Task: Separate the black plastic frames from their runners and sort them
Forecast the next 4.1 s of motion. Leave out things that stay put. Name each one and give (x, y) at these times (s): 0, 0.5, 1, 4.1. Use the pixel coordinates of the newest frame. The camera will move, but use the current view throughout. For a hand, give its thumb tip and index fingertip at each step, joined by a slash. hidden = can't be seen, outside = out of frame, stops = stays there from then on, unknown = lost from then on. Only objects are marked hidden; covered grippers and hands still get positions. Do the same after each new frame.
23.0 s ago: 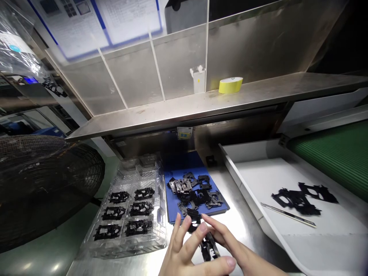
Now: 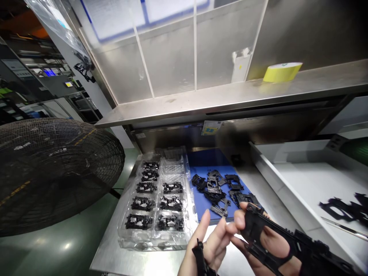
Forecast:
black plastic frame: (202, 262) (198, 258) (205, 257) (214, 251)
left hand: (207, 237)/(210, 212) (197, 229)/(207, 207) (209, 229)/(215, 210) outside/(212, 226)

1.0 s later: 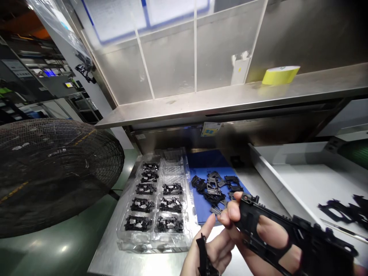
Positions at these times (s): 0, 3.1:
black plastic frame: (205, 259) (214, 253)
left hand: (209, 230)/(214, 212) outside/(212, 227)
right hand: (338, 271)/(241, 215) outside/(212, 207)

